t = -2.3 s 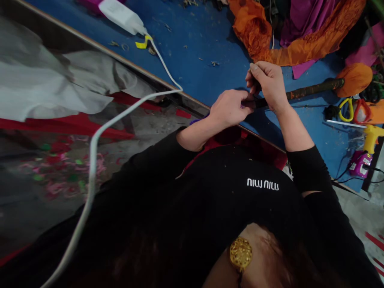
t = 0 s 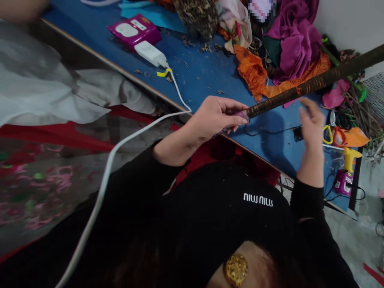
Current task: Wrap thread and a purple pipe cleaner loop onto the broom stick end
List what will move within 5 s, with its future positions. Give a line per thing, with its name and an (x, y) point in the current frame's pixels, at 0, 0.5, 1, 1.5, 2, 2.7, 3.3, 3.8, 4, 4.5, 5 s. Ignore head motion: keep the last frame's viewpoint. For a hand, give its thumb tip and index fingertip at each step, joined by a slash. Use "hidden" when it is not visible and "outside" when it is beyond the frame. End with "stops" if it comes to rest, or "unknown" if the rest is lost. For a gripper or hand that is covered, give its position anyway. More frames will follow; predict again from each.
broom stick with orange head and purple loop: (297, 92) (296, 103) (291, 114) (291, 117) (284, 124) (268, 125) (262, 114) (287, 109) (296, 99) (290, 104) (279, 121)
left hand: (246, 121)/(251, 114) (252, 124)/(256, 117) (253, 131)/(255, 123) (247, 129)/(249, 127) (244, 131)/(245, 121) (244, 129)/(248, 124) (226, 123)/(230, 117) (231, 127)/(237, 121) (243, 122)/(248, 116) (249, 123)/(252, 118) (246, 131)/(249, 118)
right hand: (296, 109)/(294, 102) (271, 136)/(258, 142) (259, 134)/(254, 147) (256, 104)/(253, 122) (246, 93)/(245, 108) (259, 92)/(259, 108) (367, 101)/(366, 104) (332, 95)/(327, 97) (309, 114)/(312, 112) (260, 130)/(253, 138) (252, 134)/(247, 146)

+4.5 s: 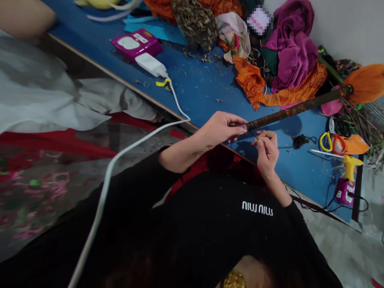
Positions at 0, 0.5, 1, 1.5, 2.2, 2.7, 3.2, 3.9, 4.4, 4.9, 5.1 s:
broom stick with orange head and purple loop: (288, 113) (277, 129) (275, 129) (275, 131) (282, 130) (282, 129) (282, 131) (267, 125) (266, 131) (288, 114) (292, 113)
left hand: (247, 132)/(250, 127) (244, 139)/(248, 126) (247, 140)/(249, 139) (246, 145)/(251, 140) (244, 140)/(245, 137) (243, 139)/(246, 134) (242, 140)/(246, 134) (233, 134)/(239, 128) (220, 140)/(225, 133) (244, 134)/(249, 124) (250, 132)/(257, 122)
right hand: (258, 139)/(251, 147) (250, 143)/(245, 155) (255, 145)/(248, 155) (260, 146)/(252, 154) (247, 104)/(245, 121) (239, 101)/(242, 117) (236, 110)/(240, 119) (325, 112)/(327, 122) unknown

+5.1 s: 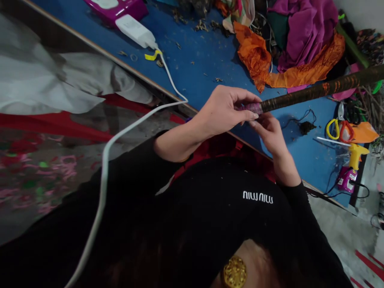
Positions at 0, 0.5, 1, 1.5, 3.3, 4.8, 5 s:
broom stick with orange head and purple loop: (303, 95) (301, 102) (298, 106) (304, 112) (289, 99) (291, 109) (299, 112)
left hand: (254, 116)/(262, 105) (256, 121)/(260, 108) (254, 120)/(258, 114) (249, 121)/(253, 114) (234, 119)/(241, 108) (248, 121)/(251, 115) (246, 121)/(250, 116)
right hand: (246, 120)/(247, 122) (284, 119)/(272, 136) (269, 127)/(260, 144) (267, 85)/(256, 105) unknown

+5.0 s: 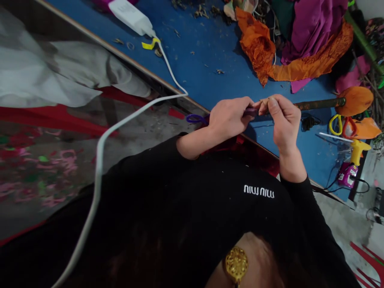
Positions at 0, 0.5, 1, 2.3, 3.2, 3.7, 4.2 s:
broom stick with orange head and purple loop: (303, 106) (293, 109) (289, 111) (294, 102) (297, 98) (288, 108) (296, 107)
left hand: (249, 115)/(252, 110) (247, 114)/(248, 110) (246, 115)/(251, 112) (226, 121)/(233, 113) (255, 118)/(260, 108) (252, 119)/(255, 114) (250, 118)/(255, 111)
right hand: (270, 96)/(259, 114) (249, 70)/(247, 91) (243, 76)/(245, 91) (347, 84)/(350, 78) (266, 118)/(257, 130) (265, 119)/(258, 133) (262, 72)/(259, 93)

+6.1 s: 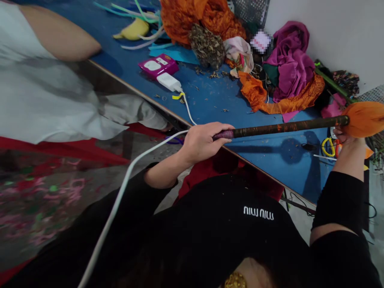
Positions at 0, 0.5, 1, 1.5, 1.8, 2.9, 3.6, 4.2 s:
broom stick with orange head and purple loop: (276, 128) (308, 117) (294, 123) (288, 131) (283, 133) (279, 130) (285, 131) (291, 130)
left hand: (228, 139)/(234, 130) (254, 136)/(261, 125) (251, 139)/(257, 130) (251, 142)/(254, 132) (251, 141)/(254, 136) (253, 138)/(255, 140) (253, 139)/(253, 143) (254, 140)/(250, 143)
right hand: (336, 111)/(347, 122) (253, 143)/(255, 134) (264, 145)/(256, 151) (254, 153)/(250, 162) (266, 145)/(260, 153) (272, 141)/(267, 151) (270, 127)/(264, 138) (254, 112)/(258, 124)

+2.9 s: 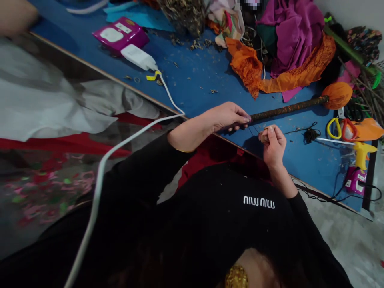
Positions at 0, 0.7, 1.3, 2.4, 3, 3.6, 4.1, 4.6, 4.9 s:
broom stick with orange head and purple loop: (279, 111) (285, 112) (292, 110) (285, 115) (286, 117) (267, 107) (292, 102) (300, 90) (296, 101)
tangle of black thread: (310, 134) (310, 135) (308, 135) (310, 135) (311, 136) (311, 132) (317, 128) stops
left hand: (249, 122)/(251, 125) (249, 124)/(250, 127) (251, 124)/(246, 128) (248, 123)/(249, 122) (245, 126)/(249, 121) (219, 122)/(225, 113) (227, 125)/(233, 115) (246, 120)/(250, 110) (250, 125)/(250, 110)
right hand: (270, 125)/(265, 137) (266, 107)/(260, 122) (246, 89)/(253, 105) (239, 78)/(242, 94) (240, 87)/(247, 100) (378, 84)/(380, 92) (315, 93)/(317, 88) (260, 129)/(252, 136) (263, 121)/(257, 135)

